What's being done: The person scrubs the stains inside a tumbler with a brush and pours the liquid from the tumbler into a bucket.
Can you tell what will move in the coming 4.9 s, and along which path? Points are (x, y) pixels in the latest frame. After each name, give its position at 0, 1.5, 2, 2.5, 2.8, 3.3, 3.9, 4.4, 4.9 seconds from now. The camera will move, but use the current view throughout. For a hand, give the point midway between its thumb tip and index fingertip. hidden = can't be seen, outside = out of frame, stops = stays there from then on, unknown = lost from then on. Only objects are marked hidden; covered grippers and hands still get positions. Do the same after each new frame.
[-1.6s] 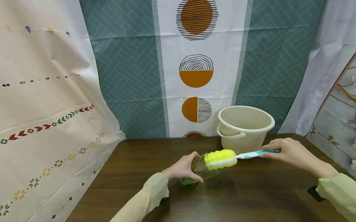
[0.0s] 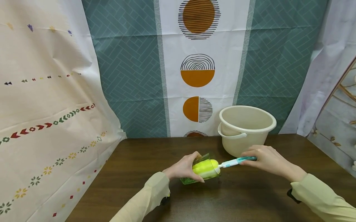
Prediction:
yellow sponge brush with teal handle: (224, 165) (218, 164) (221, 164) (225, 164) (227, 160) (228, 160) (233, 163) (237, 158) (239, 157)
right hand: (239, 162) (233, 161) (237, 160) (240, 161) (242, 158) (244, 157) (250, 159) (255, 153) (257, 153)

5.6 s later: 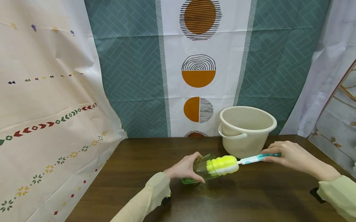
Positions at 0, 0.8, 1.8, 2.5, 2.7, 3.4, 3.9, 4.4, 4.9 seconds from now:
yellow sponge brush with teal handle: (244, 162) (250, 158) (261, 162) (258, 169) (259, 170) (260, 173) (262, 176) stops
right hand: (261, 159) (268, 157) (279, 163) (273, 169) (273, 170) (271, 176) (271, 178) (273, 168) (276, 143)

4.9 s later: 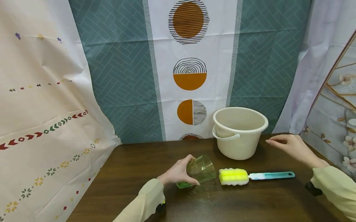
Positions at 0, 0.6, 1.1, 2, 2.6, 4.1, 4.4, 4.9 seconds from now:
green glass tumbler: (196, 172) (196, 172) (196, 172) (196, 172) (195, 151) (205, 116) (206, 113) (212, 112)
left hand: (197, 172) (197, 173) (197, 172) (197, 173) (196, 151) (208, 115) (210, 113) (216, 107)
right hand: (267, 142) (267, 123) (262, 119) stops

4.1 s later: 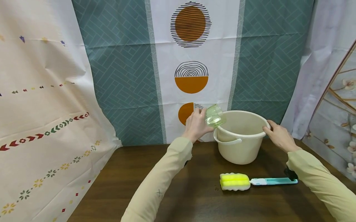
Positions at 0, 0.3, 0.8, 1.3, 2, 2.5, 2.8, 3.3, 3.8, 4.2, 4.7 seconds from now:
green glass tumbler: (206, 119) (208, 117) (213, 115) (217, 116) (204, 114) (197, 128) (195, 137) (196, 154) (198, 163) (198, 166) (199, 169)
left hand: (209, 118) (211, 116) (217, 110) (225, 111) (206, 114) (196, 127) (194, 136) (195, 154) (197, 164) (197, 166) (197, 169)

